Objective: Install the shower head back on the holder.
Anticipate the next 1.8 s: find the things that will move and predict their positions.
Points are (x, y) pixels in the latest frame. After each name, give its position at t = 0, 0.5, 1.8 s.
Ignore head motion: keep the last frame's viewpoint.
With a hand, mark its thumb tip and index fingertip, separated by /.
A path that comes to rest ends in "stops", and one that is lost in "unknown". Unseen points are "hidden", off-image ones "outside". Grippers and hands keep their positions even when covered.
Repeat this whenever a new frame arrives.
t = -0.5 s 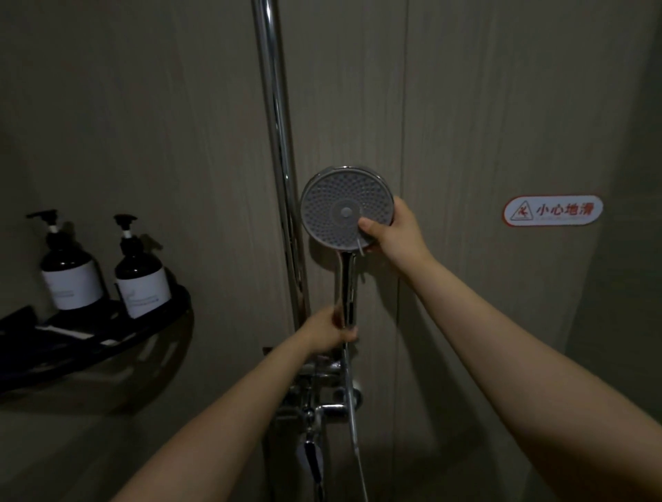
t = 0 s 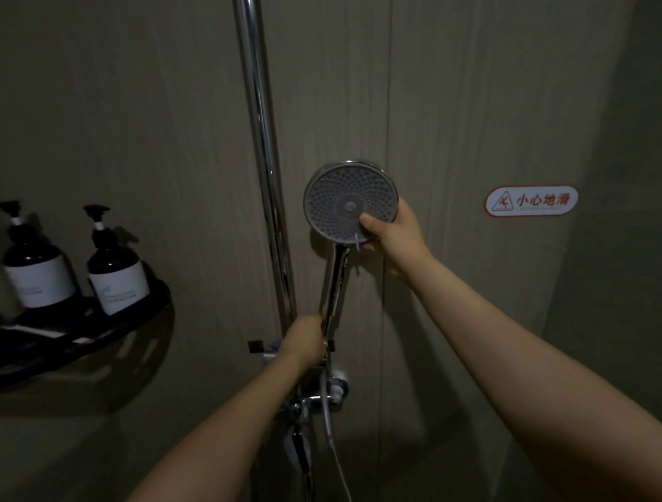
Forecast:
round chrome handheld shower head: (349, 214) (321, 233) (326, 254)
left hand: (325, 337)/(326, 331) (318, 320)/(315, 302) (321, 333)/(312, 338)
right hand: (360, 217)/(368, 196) (332, 233)/(341, 212) (335, 253)/(348, 255)

